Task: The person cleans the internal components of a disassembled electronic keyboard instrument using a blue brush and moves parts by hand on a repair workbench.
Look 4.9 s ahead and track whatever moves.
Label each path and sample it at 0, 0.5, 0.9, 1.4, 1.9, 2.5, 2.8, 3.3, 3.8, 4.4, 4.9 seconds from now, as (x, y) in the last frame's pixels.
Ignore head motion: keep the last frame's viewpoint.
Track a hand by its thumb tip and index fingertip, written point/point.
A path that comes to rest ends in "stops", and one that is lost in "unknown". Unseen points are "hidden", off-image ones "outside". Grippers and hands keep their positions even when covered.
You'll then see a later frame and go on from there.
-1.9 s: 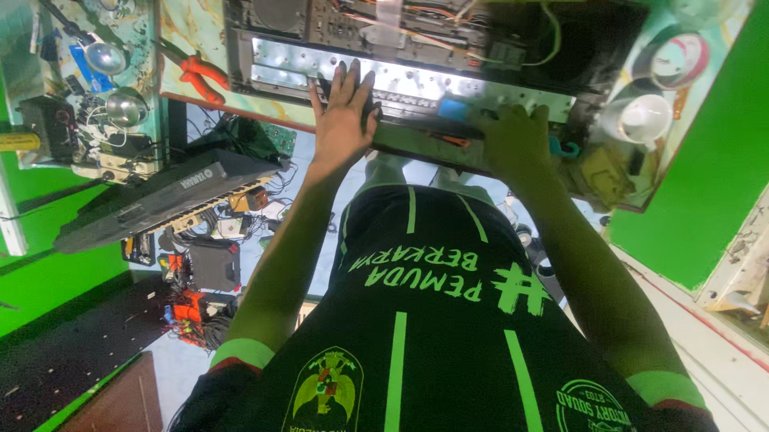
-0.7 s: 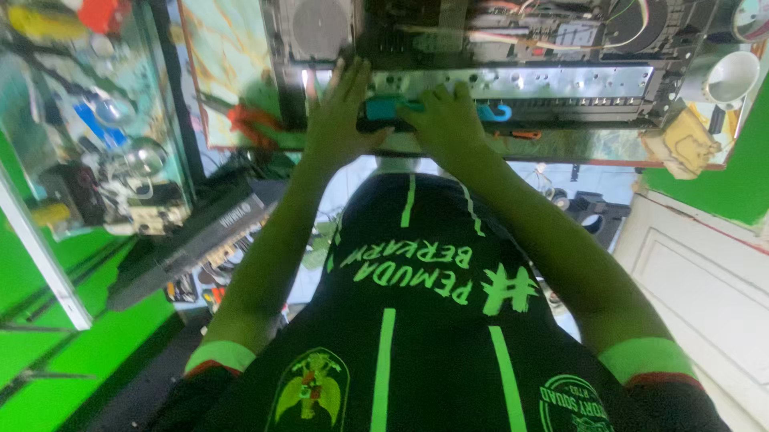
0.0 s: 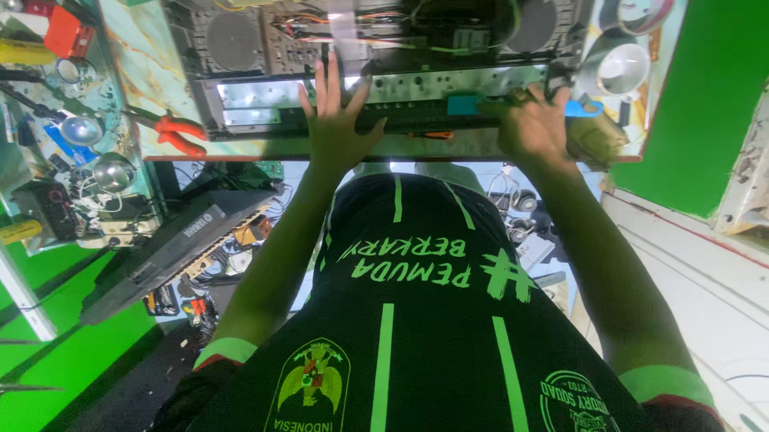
blue cleaning brush: (495, 107) (462, 97) (430, 118) (341, 138) (243, 141) (193, 109) (183, 92) (171, 61) (207, 62) (153, 34) (153, 34)
left hand: (381, 125)/(367, 81) (424, 127)/(413, 93) (421, 117)/(393, 83) (341, 142)/(341, 131) (266, 161)/(254, 148) (219, 124)/(210, 115) (209, 115)/(199, 107) (144, 46)/(112, 16) (164, 48)/(143, 29) (74, 49)/(95, 86) (179, 94)/(161, 107)
right hand: (505, 128)/(503, 119) (494, 125)/(477, 106) (451, 131)/(439, 126) (395, 160)/(384, 151) (297, 206)/(297, 185) (230, 161)/(230, 147) (185, 142)/(203, 125) (190, 97)/(200, 126) (256, 107)/(259, 101) (159, 85)/(158, 73) (230, 133)/(242, 124)

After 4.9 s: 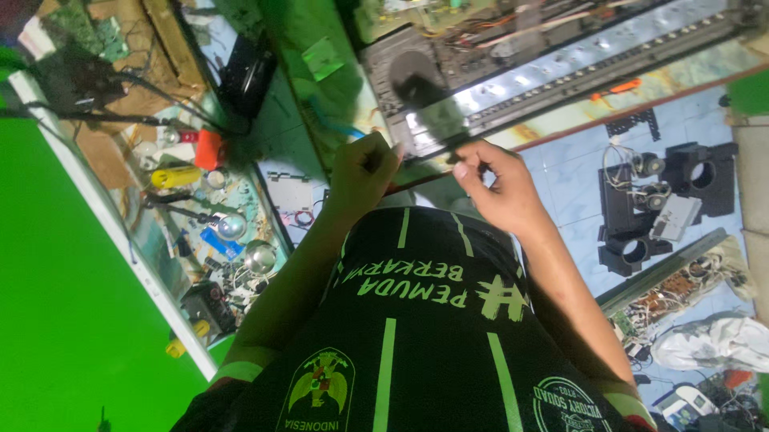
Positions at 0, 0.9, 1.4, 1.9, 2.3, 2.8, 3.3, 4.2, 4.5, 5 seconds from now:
left hand: (403, 148)/(389, 164) (522, 117)/(514, 127) (531, 76)/(530, 70) (550, 45)/(543, 48) (567, 33)/(559, 38) (566, 42)/(565, 37) (561, 54)/(561, 33) (494, 63)/(501, 63) (464, 82)/(457, 78) (450, 82)/(447, 69)
right hand: (458, 166)/(460, 157) (603, 119)/(594, 134) (622, 63)/(615, 62) (662, 12)/(664, 24) outside outside (641, 16)/(635, 11) (570, 13)/outside (573, 16)/outside (572, 11)/outside

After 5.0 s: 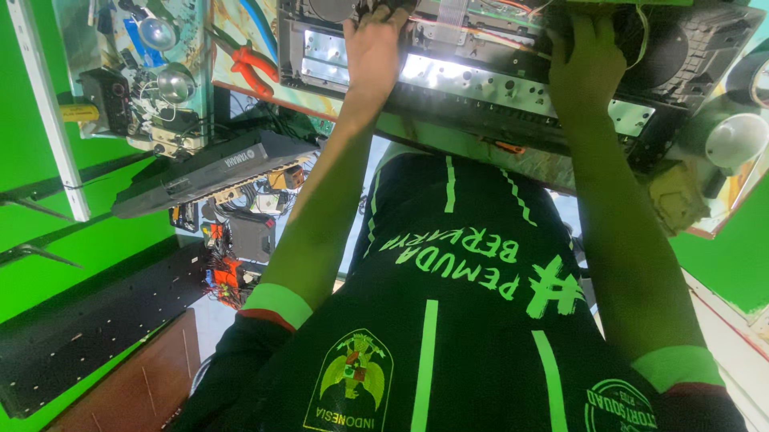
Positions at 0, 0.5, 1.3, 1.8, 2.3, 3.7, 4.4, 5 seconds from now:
left hand: (401, 28)/(406, 9) (398, 31)/(395, 19) (392, 39)/(385, 7) (357, 40)/outside (374, 54)/(380, 31) (361, 11)/outside (368, 14)/(360, 1) (355, 7)/(355, 8)
right hand: (557, 37)/(574, 15) (559, 40)/(572, 15) (536, 75)/(535, 68) (542, 74)/(542, 68) (549, 80)/(547, 74) (545, 54)/(549, 34) (544, 54)/(552, 36) (547, 45)/(553, 50)

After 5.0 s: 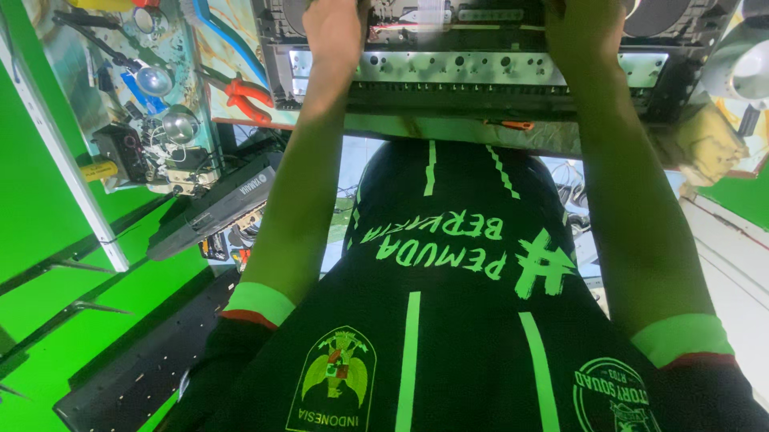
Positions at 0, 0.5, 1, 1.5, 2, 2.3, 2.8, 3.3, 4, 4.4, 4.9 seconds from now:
left hand: (348, 1)/(349, 2) outside/(356, 1) outside outside outside outside outside outside outside outside outside

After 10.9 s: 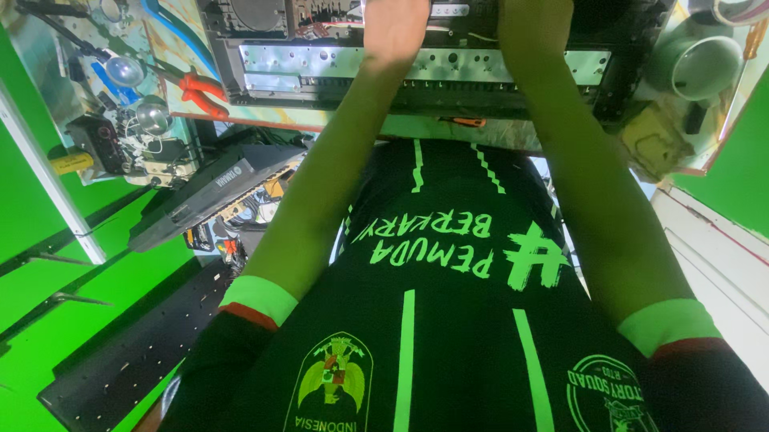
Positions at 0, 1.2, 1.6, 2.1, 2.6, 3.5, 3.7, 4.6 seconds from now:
left hand: (407, 1)/(411, 5) (434, 1)/(416, 10) (353, 39)/outside (347, 43)/outside (367, 55)/(352, 1) (356, 44)/outside (361, 44)/outside (444, 44)/outside

